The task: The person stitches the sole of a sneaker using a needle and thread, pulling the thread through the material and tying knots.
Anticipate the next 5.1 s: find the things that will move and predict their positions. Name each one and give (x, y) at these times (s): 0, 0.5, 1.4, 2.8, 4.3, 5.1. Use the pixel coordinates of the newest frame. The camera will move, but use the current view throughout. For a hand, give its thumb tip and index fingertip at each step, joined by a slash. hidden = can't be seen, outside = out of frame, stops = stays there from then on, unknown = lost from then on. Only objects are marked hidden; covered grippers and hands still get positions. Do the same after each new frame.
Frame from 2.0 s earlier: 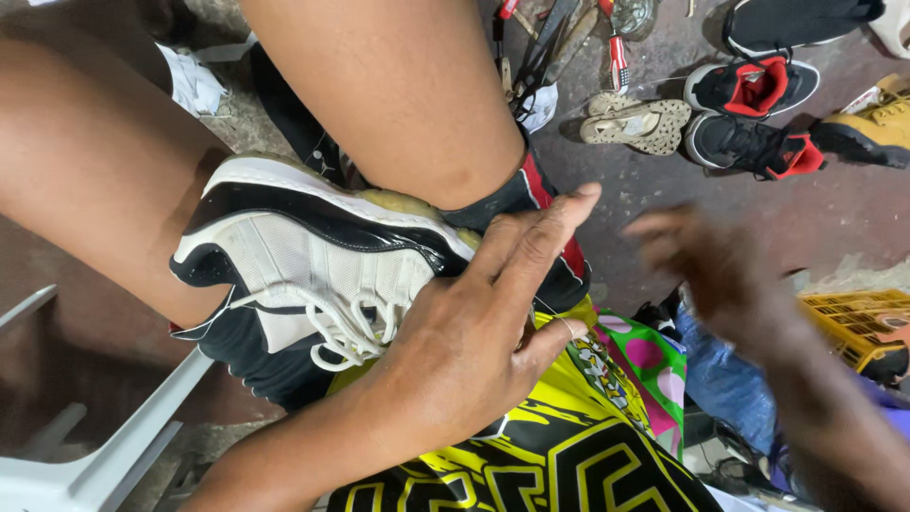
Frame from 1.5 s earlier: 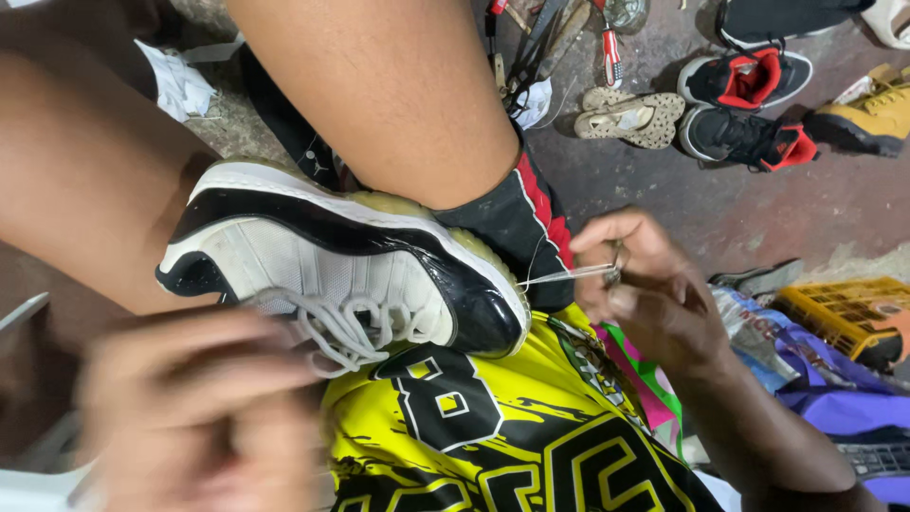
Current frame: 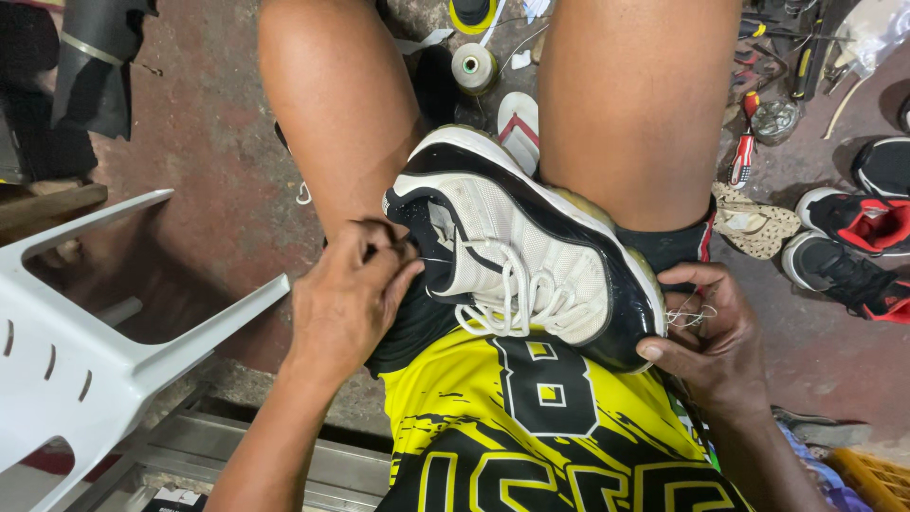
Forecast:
white and black sneaker: (526, 256) (519, 244) (516, 248) (469, 257) (617, 219) (576, 202)
wooden-handled stitching awl: (694, 316) (670, 339) (671, 327) hidden (656, 366) hidden
white stitching thread: (685, 316) (664, 332) (660, 325) (700, 321) (680, 305) (680, 305)
left hand: (418, 263)/(403, 246) (415, 260)/(408, 247) (412, 275)/(414, 253) (383, 301)/(399, 270) (661, 344)/(664, 286) (651, 328)/(657, 277)
right hand: (641, 347)/(671, 280) (612, 361)/(643, 298) (616, 354)/(644, 290) (763, 311)/(744, 332) (677, 380)/(659, 336) (688, 391)/(648, 334)

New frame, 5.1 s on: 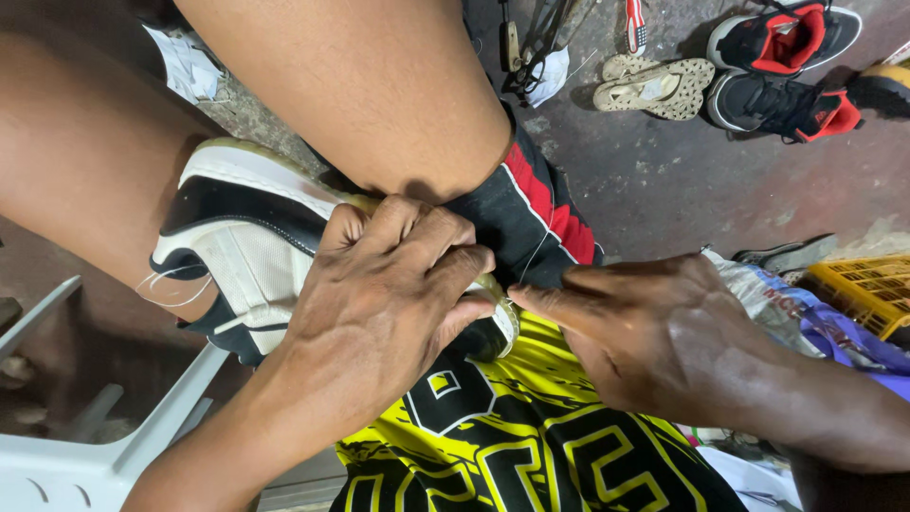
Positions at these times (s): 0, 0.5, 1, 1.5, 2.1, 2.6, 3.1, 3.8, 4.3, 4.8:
white and black sneaker: (291, 249) (290, 249) (275, 225) (267, 230) (302, 262) (308, 270) (313, 259) (320, 275) (331, 258) (361, 267)
white stitching thread: (532, 259) (532, 259) (532, 259) (532, 259) (259, 276) (232, 303) (229, 311) (176, 321) (188, 312) (204, 307)
left hand: (489, 315)/(483, 255) (488, 333)/(488, 269) (483, 334)/(484, 260) (470, 336)/(468, 259) (249, 309)/(180, 275) (249, 372)/(159, 314) (207, 360)/(120, 332) (265, 333)/(277, 332) (339, 305)/(356, 274) (371, 318)/(372, 274)
right hand: (583, 339)/(527, 295) (582, 324)/(516, 294) (554, 324)/(526, 303) (528, 327)/(509, 298) (360, 432)/(252, 392) (372, 357)/(328, 367) (366, 348)/(339, 355) (341, 415)/(312, 401) (306, 435)/(314, 415) (555, 288)/(542, 264)

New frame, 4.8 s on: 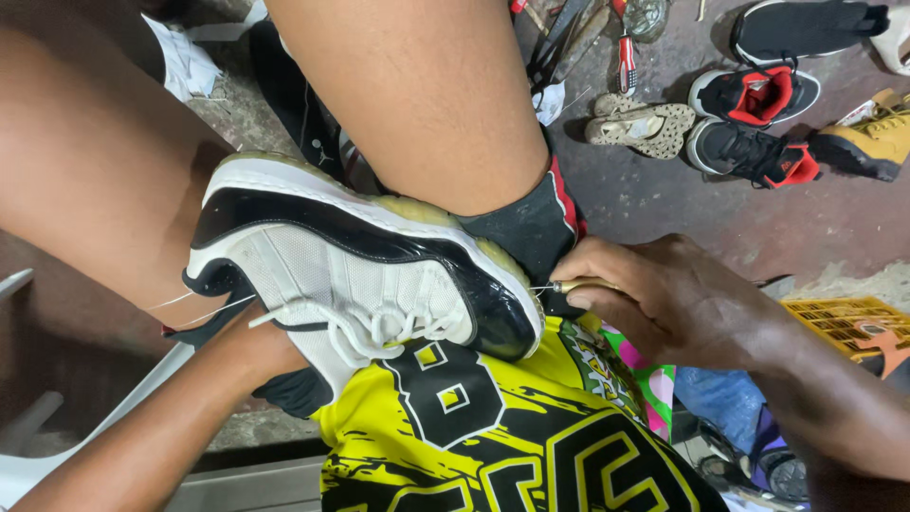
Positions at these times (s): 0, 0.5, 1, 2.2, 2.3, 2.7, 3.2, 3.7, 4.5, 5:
white and black sneaker: (363, 273) (356, 274) (347, 267) (349, 267) (347, 267) (347, 277) (359, 275) (365, 265) (340, 272) (365, 266)
wooden-handled stitching awl: (580, 286) (560, 295) (541, 295) (577, 273) (604, 252) (662, 249) (656, 269) (594, 298) (830, 105) (742, 166)
white stitching thread: (192, 309) (195, 311) (192, 309) (198, 306) (557, 265) (564, 275) (582, 277) (557, 298) (632, 214) (565, 304)
left hand: (371, 326)/(372, 281) (364, 312)/(373, 265) (379, 312)/(367, 242) (373, 328)/(369, 271) (362, 330)/(364, 286) (255, 356)/(265, 315) (547, 316)/(571, 276) (558, 292)/(568, 249) (572, 342)/(594, 200) (604, 327)/(618, 182)
right hand: (577, 298)/(563, 275) (566, 309)/(561, 281) (551, 306)/(548, 281) (541, 297)/(595, 273) (552, 299)/(618, 270) (608, 263)/(683, 250) (605, 281)/(677, 275) (557, 325)/(552, 297) (793, 111)/(787, 102) (606, 318)/(587, 280)

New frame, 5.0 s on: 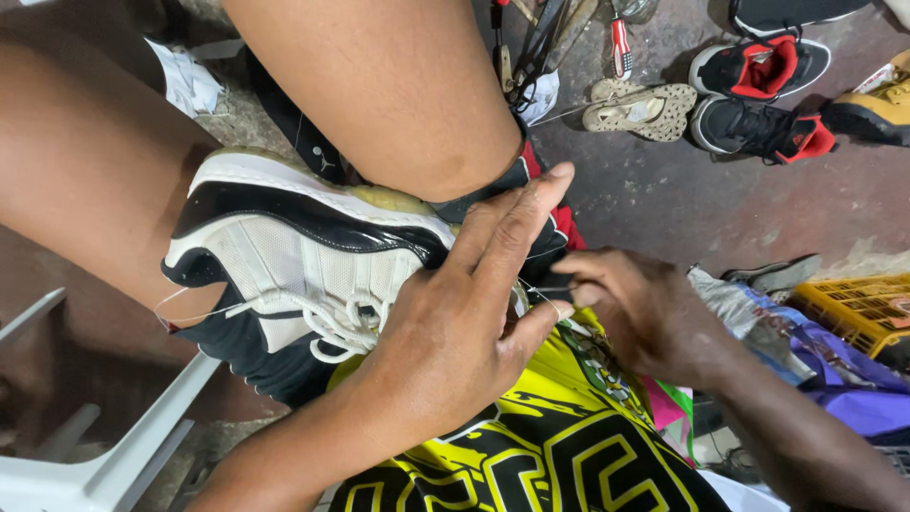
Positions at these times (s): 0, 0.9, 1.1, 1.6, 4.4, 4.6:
white and black sneaker: (320, 259) (350, 259) (347, 263) (359, 259) hidden (332, 319)
wooden-handled stitching awl: (720, 146) (549, 273) (543, 271) (550, 268) hidden (604, 271)
white stitching thread: (540, 292) (547, 266) (141, 312) (138, 275) hidden (526, 276)
left hand: (565, 309)/(556, 162) (196, 326)/(173, 375) (128, 305)/(111, 326) (268, 322)/(266, 297) unknown
right hand: (594, 306)/(572, 269) (492, 322)/(505, 244) (493, 320)/(502, 245) (501, 314)/(509, 235) (456, 244)/(454, 258) (597, 263)/(571, 241)

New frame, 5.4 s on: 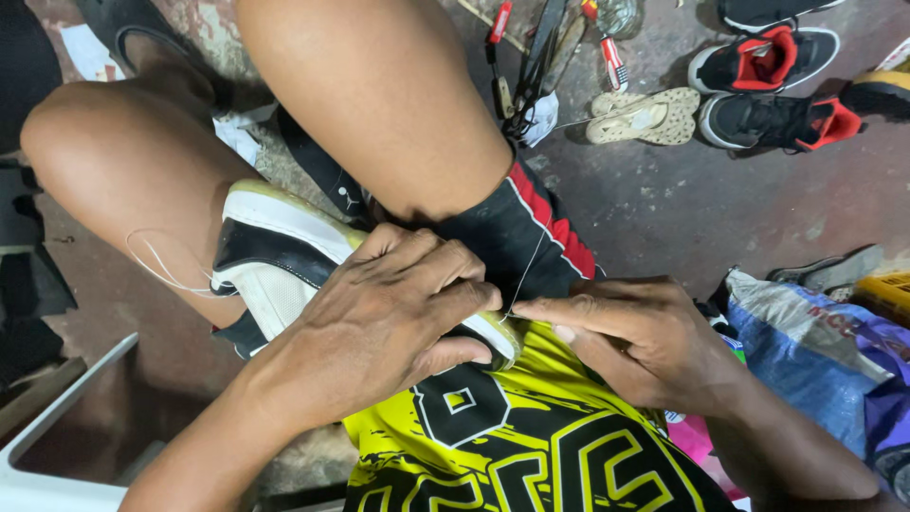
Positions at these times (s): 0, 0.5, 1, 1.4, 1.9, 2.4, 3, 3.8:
white and black sneaker: (320, 270) (315, 270) (303, 267) (302, 264) (295, 257) (298, 257) (306, 261) (256, 281)
left hand: (480, 364)/(491, 299) (480, 353)/(490, 285) (477, 351)/(487, 281) (478, 342)/(486, 277) (475, 339)/(483, 282) (481, 347)/(481, 280) (485, 351)/(484, 285) (423, 373)/(409, 282)
right hand: (568, 333)/(529, 305) (555, 331)/(515, 298) (564, 330)/(513, 294) (573, 344)/(513, 286) (554, 328)/(505, 292) (544, 327)/(502, 289) (540, 314)/(529, 302) (520, 328)/(507, 308)

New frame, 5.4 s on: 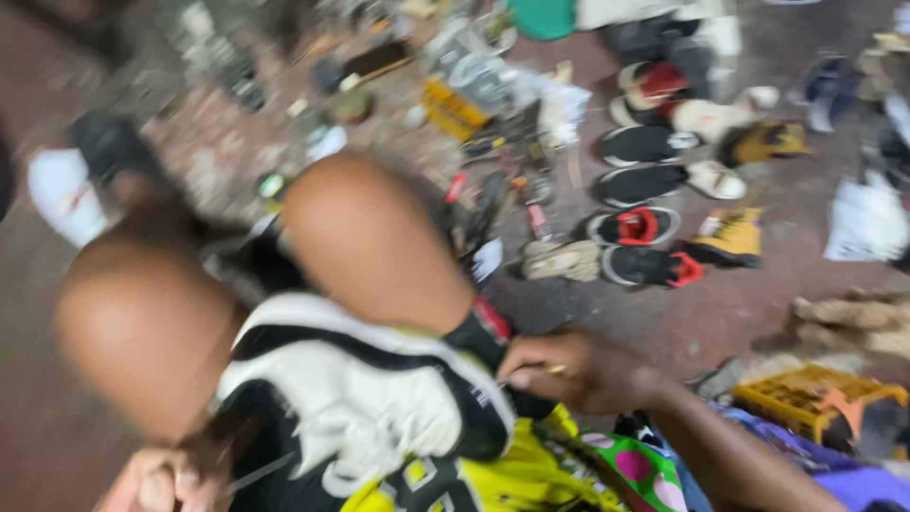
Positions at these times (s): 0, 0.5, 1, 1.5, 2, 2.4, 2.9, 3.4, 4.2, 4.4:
white and black sneaker: (367, 391) (362, 381) (359, 372) (379, 381) (370, 374) (366, 365) (370, 367) (388, 414) (370, 393) (366, 399)
wooden-handled stitching awl: (547, 370) (545, 361) (541, 349) (541, 349) (541, 349) (541, 349) (541, 349) (528, 360) (512, 374) (503, 382)
white stitching thread: hidden hidden (260, 411) (223, 446) (303, 477) (212, 430) (231, 443) (242, 484) (209, 460) (215, 457)
right hand: (521, 380)/(512, 378) (463, 406)/(438, 373) unknown

